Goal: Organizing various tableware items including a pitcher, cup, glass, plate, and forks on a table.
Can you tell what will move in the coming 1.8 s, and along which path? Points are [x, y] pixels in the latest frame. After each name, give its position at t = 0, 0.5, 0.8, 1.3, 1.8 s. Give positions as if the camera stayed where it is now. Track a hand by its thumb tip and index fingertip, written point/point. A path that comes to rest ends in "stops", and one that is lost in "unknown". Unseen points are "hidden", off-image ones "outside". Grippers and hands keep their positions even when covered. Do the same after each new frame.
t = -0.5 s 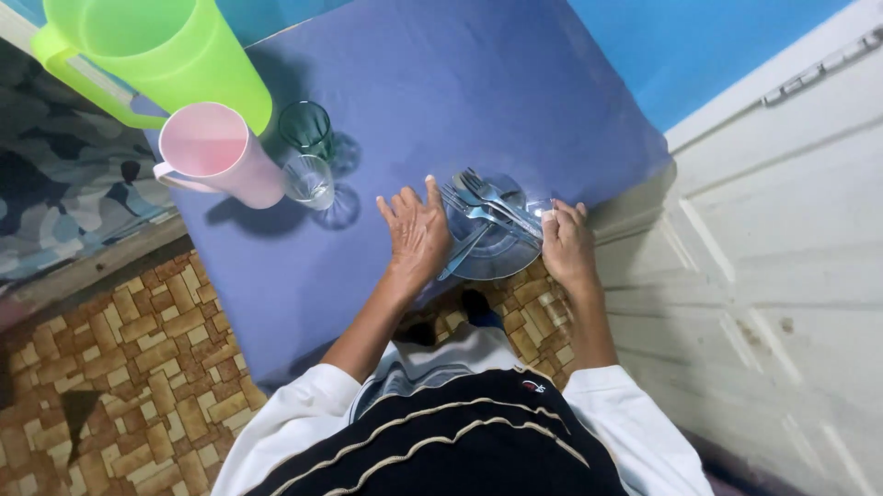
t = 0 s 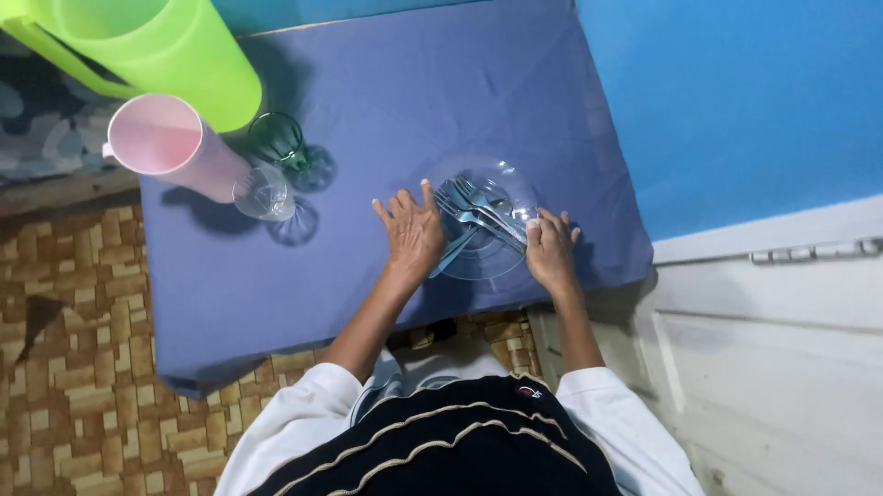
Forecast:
left hand: [424, 223]/[423, 185] [433, 211]/[428, 178] [441, 212]/[438, 171] [402, 260]/[368, 226] [198, 460]/[136, 462]
right hand: [530, 225]/[530, 225] [533, 213]/[531, 212] [535, 213]/[551, 189] [425, 259]/[429, 205] [223, 442]/[190, 399]

